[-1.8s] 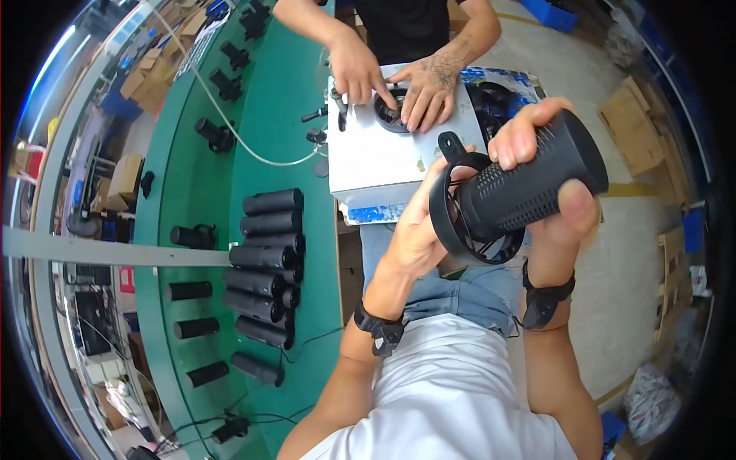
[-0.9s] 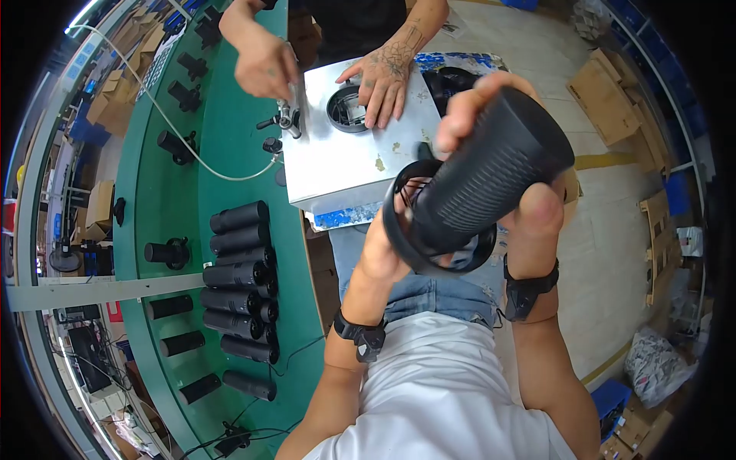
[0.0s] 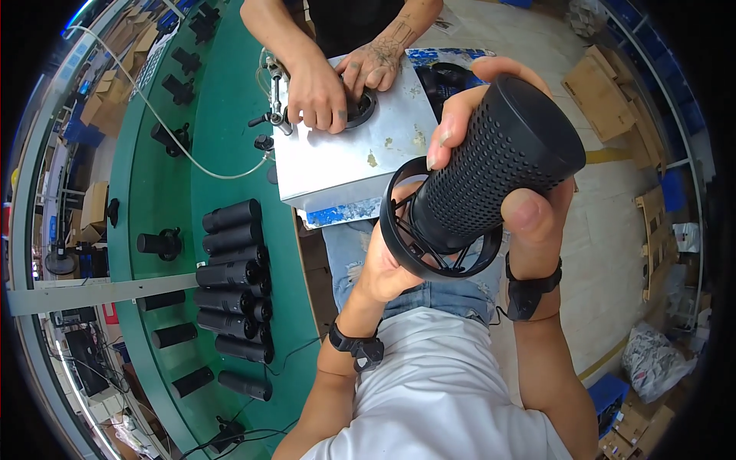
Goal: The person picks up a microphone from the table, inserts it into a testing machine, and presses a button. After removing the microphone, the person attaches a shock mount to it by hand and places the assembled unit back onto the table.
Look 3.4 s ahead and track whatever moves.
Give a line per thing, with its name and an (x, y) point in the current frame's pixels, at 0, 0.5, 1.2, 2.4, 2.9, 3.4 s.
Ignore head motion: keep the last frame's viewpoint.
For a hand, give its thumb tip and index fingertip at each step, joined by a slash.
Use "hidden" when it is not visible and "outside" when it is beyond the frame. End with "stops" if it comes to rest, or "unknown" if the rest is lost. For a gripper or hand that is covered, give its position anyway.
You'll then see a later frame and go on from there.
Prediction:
black microphone with shock mount: (483, 175) (493, 185) (496, 189) (487, 187) (387, 170) (364, 188)
left hand: (435, 272)/(429, 187) (445, 272)/(427, 183) (397, 213)/(432, 192) (399, 248)/(438, 201) (376, 261)/(362, 224) (402, 262)/(346, 233)
right hand: (534, 208)/(471, 56) (507, 242)/(471, 71) (517, 249)/(502, 72) (542, 196)/(499, 57) (416, 89)/(393, 68) (398, 98)/(343, 118)

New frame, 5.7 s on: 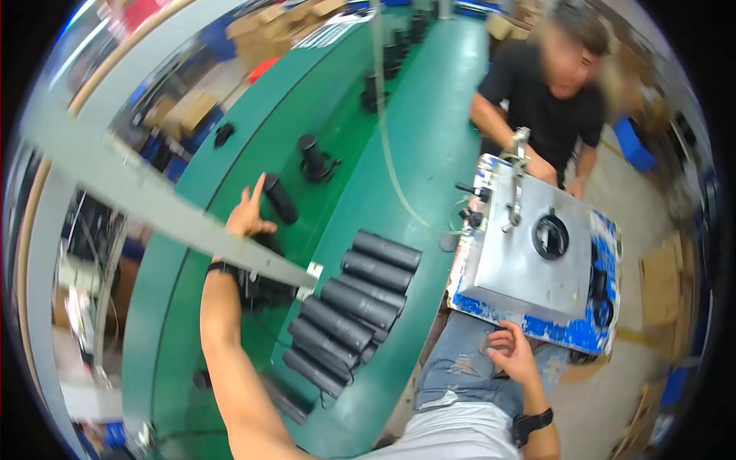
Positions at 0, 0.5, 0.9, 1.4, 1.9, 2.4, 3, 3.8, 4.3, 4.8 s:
pair of black cylindrical microphones: (274, 216) (233, 204) (178, 332) (288, 383) (306, 389) stops
black cylindrical microphone: (280, 361) (280, 361) (280, 361) (280, 361) (280, 361) (252, 301) (532, 365) (589, 320) (564, 223) (560, 228)
left hand: (275, 228)/(265, 172) (220, 197)/(200, 178) (155, 322)/(138, 305) (263, 376)/(254, 349) (250, 319)/(241, 311) (246, 270)/(223, 264) (511, 325)/(520, 292) (538, 320)/(554, 340) (502, 306)/(505, 301) (475, 206)/(474, 202)
right hand: (493, 350)/(505, 322) (484, 352)/(492, 324) (505, 350)/(505, 328) (511, 345)/(509, 327) (501, 349)/(500, 333) (509, 352)/(509, 335) (546, 352)/(498, 341) (626, 325)/(625, 281) (555, 216)/(564, 205) (556, 222)/(561, 204)

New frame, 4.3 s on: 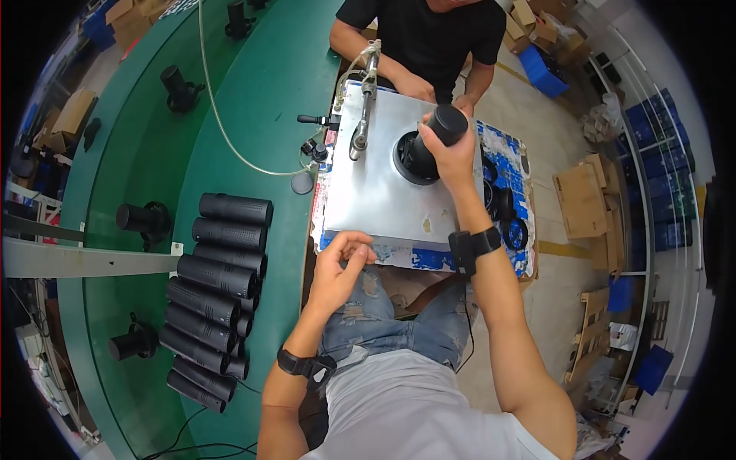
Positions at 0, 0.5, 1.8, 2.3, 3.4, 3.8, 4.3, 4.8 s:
black cylindrical microphone: (437, 138) (431, 143) (369, 332) (135, 363) (138, 351) stops
black cylindrical microphone: (200, 328) (200, 328) (200, 328) (200, 328) (343, 309) (432, 268) (488, 177) (434, 140)
left hand: (366, 247)/(370, 239) (312, 135)/(312, 131) (384, 303)/(355, 239) (131, 349)/(121, 359) (318, 326)/(357, 309) (397, 315)/(405, 294) (389, 276)/(406, 278) (372, 275)/(382, 272)
right hand: (421, 131)/(433, 117) (423, 137)/(430, 116) (385, 346)/(364, 238) (395, 307)/(389, 284) (417, 297)/(352, 263) (497, 266)/(462, 237) (516, 173)/(515, 145) (417, 128)/(437, 118)

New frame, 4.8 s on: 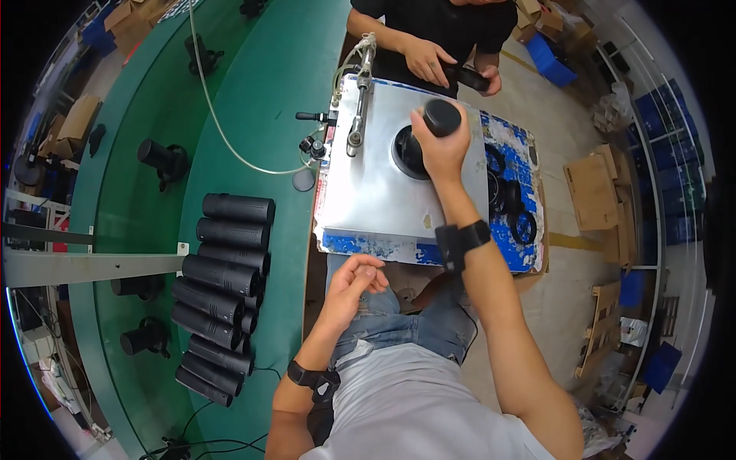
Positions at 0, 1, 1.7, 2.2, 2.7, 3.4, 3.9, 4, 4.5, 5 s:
black cylindrical microphone: (432, 130) (439, 135) (349, 253) (132, 357) (143, 338) stops
black cylindrical microphone: (204, 386) (204, 386) (204, 386) (204, 386) (204, 386) (337, 364) (501, 304) (507, 303) (445, 137) (440, 134)
left hand: (371, 267)/(381, 264) (315, 119)/(309, 115) (354, 298)/(313, 245) (137, 348)/(132, 362) (161, 364)/(161, 378) (306, 310)/(333, 296) (437, 319)/(428, 272) (440, 310)/(437, 267) (379, 257)/(384, 246) (307, 106)/(300, 96)
right hand: (414, 118)/(434, 107) (422, 128)/(436, 116) (331, 368)/(310, 222) (369, 280)/(358, 253) (403, 272)/(399, 256) (374, 305)/(328, 270) (535, 299)/(527, 241) (546, 306)/(545, 245) (432, 123)/(444, 105) (422, 120)/(453, 114)

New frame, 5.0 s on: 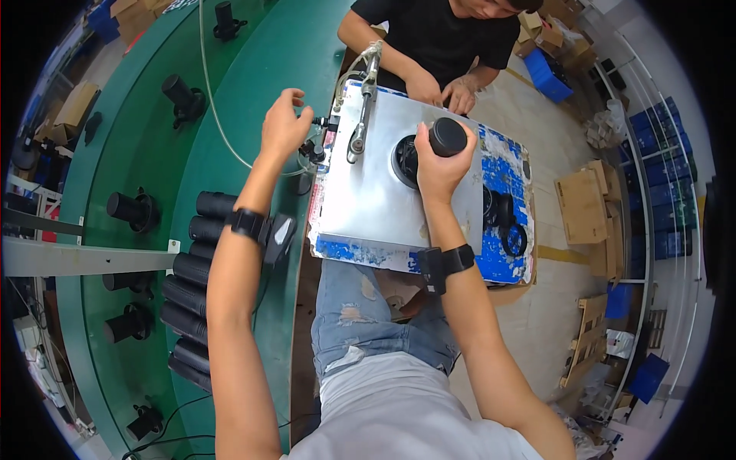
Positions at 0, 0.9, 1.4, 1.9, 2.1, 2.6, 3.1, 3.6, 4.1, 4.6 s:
black cylindrical microphone: (437, 144) (377, 241) (136, 354) (130, 292) stops
left hand: (307, 108)/(300, 98) (368, 284)/(326, 222) (130, 347)/(125, 355) (123, 395)/(118, 411) (127, 420)/(128, 432) (147, 446)/outside (139, 430)/(141, 448) (149, 422)/(142, 431) (156, 426)/(151, 427) (148, 444)/(148, 457)
right hand: (419, 128)/(450, 124) (342, 317)/(350, 198) (397, 272)/(393, 255) (420, 278)/(424, 262) (410, 283)/(417, 266) (395, 294)/(403, 274) (388, 291)/(396, 270) (378, 293)/(386, 273) (381, 288)/(385, 267) (397, 266)/(397, 251)

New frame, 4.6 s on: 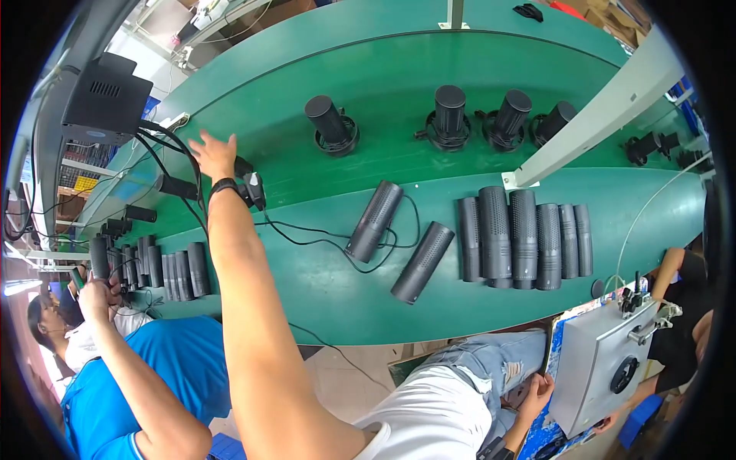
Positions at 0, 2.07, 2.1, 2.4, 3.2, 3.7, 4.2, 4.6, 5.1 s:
black cylindrical microphone: (176, 186) (621, 363) (620, 367) (612, 415) (581, 400) (635, 385) (624, 374) (617, 359) (613, 361)
left hand: (230, 137)/(208, 137) (563, 388)/(563, 389) (564, 387)/(563, 389) (575, 388)/(578, 386) (604, 380)/(609, 377) (605, 380)/(614, 374) (612, 371)/(615, 370) (621, 356)/(621, 356) (621, 357)/(621, 357)
right hand: (537, 381)/(545, 375) (649, 375)/(660, 369) (648, 376)/(659, 371) (646, 410)/(659, 406) (597, 409)/(612, 385) (658, 395)/(667, 397) (651, 386)/(659, 393) (641, 368)/(653, 370) (641, 362)/(645, 369)

